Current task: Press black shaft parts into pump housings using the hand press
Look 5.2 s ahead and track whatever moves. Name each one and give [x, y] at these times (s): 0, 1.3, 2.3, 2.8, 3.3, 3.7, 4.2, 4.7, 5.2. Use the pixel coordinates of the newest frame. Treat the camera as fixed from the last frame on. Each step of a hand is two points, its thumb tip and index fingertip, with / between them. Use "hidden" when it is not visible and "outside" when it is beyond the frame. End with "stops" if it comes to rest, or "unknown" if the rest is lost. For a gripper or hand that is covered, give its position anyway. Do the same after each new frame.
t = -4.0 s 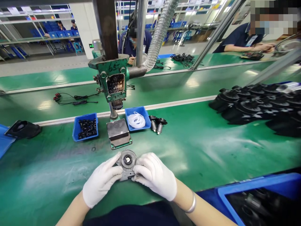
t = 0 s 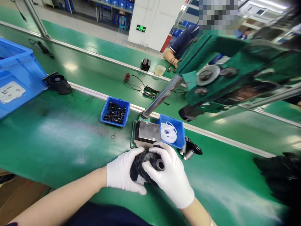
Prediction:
dark grey pump housing with fitted rotor: [137, 171] [139, 172] [142, 178] [155, 148] [161, 130] [159, 127] [154, 128] [138, 158] [143, 178]
black pump cover with spout: [151, 166] [149, 166] [151, 167] [163, 138] [167, 124] [165, 121] [159, 122] [141, 149] [146, 170]
left hand: [143, 196]/[144, 149] [146, 193]/[145, 148] [144, 192]/[150, 152] [159, 160]/[163, 127] [163, 140]/[164, 112] [163, 139]/[161, 112] [160, 139]/[158, 110] [138, 163]/[149, 140] [125, 186]/[143, 157]
right hand: [146, 161]/[150, 153] [144, 162]/[149, 152] [143, 161]/[147, 146] unknown

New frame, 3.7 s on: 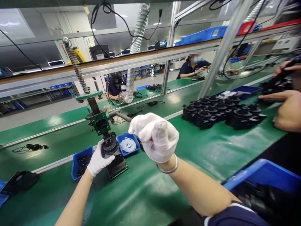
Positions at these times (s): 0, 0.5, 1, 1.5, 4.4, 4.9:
dark grey pump housing with fitted rotor: [109, 150] [107, 153] [109, 182] [119, 196] [188, 161] hidden
black pump cover with spout: [110, 144] [107, 147] [109, 174] [119, 186] [187, 153] hidden
press lever with red knob: [129, 119] [125, 113] [106, 86] stops
left hand: [114, 155]/[106, 140] [112, 157]/[104, 140] [112, 187]/[109, 163] [113, 219]/[112, 178] [155, 178]/[163, 178] unknown
right hand: [159, 113]/[142, 132] [147, 119]/[135, 133] [133, 131]/[130, 122] [130, 192]/[123, 174] [187, 165]/[195, 150] [229, 136]/[240, 135]

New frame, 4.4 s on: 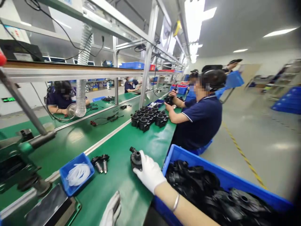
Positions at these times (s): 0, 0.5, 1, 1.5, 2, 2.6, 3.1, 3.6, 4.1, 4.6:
green hand press: [14, 166] [14, 166] [14, 166] [14, 166] outside outside outside outside outside outside
right hand: [137, 168]/[140, 152] [156, 133]/[160, 131] [143, 145]/[146, 144] [77, 210]/[83, 196] outside/[71, 206] outside/[67, 208] outside/[67, 204] outside/[63, 211] [72, 213]/[81, 205] [101, 161]/[107, 165]

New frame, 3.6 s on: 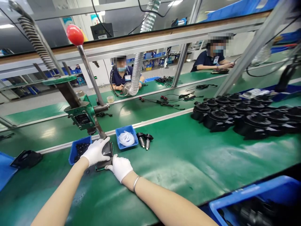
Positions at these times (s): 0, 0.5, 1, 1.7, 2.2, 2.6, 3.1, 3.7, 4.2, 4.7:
black rotor shaft with impeller: [148, 141] [148, 141] [148, 141] [148, 141] [148, 141] [148, 141] [154, 138] [110, 168] [117, 171] [120, 171]
black rotor shaft with impeller: [141, 139] [141, 139] [141, 139] [141, 139] [141, 139] [141, 139] [141, 139] [141, 139] [143, 132] [141, 129]
left hand: [107, 158]/[109, 138] [107, 158]/[109, 138] [107, 157]/[109, 138] [107, 157]/[109, 138] [107, 157]/[109, 138] [107, 157]/[109, 138] [121, 168]/[121, 151] [118, 174]/[118, 179] [120, 176]/[121, 176] [120, 177]/[123, 172]
right hand: [105, 166]/[115, 156] [120, 161]/[125, 160] [145, 139]/[150, 145] [144, 138]/[148, 143] [140, 139]/[145, 140] [140, 137]/[145, 139] [148, 135]/[145, 139] [146, 153]/[146, 145] [144, 133]/[147, 131] [139, 128]/[142, 126]

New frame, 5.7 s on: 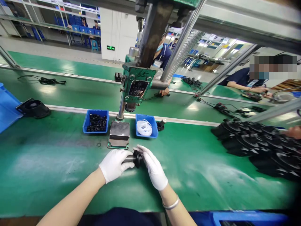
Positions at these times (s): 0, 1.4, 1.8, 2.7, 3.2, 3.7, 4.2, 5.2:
black rotor shaft with impeller: [134, 159] [126, 161] [123, 151] [120, 154] [135, 141] [141, 141] [145, 136] [140, 139]
small black bushing cap: hidden hidden hidden hidden [126, 157] [133, 160] [141, 165] [119, 149]
left hand: [133, 165]/[133, 157] [122, 160]/[121, 160] [78, 138]/[77, 145] [101, 121]/[101, 119] [128, 156]/[124, 152] [146, 159]/[139, 160] [140, 159]/[141, 167] [117, 145]/[119, 151]
right hand: [145, 152]/[138, 146] [127, 163]/[125, 162] [127, 156]/[127, 150] [124, 156]/[125, 151] [138, 146]/[144, 142] [143, 147]/[148, 142] [145, 141]/[151, 137] [143, 143]/[148, 139]

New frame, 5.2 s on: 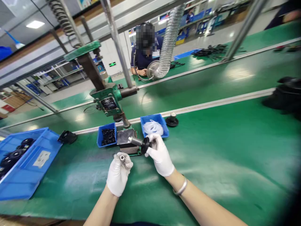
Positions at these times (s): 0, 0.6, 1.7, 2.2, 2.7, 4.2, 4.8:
black rotor shaft with impeller: [142, 144] [132, 158] [134, 156] hidden hidden [135, 181] [136, 183]
dark grey pump housing: [68, 137] [68, 137] [68, 137] [69, 138] [103, 172] [113, 181] [122, 183]
left hand: [117, 155]/[125, 159] [119, 154]/[118, 154] [107, 148]/[106, 139] [73, 138]/[71, 135] [105, 177]/[103, 167] [105, 179]/[110, 170] [116, 185]/[118, 175]
right hand: [145, 148]/[150, 142] [141, 165]/[138, 160] [136, 157]/[140, 153] unknown

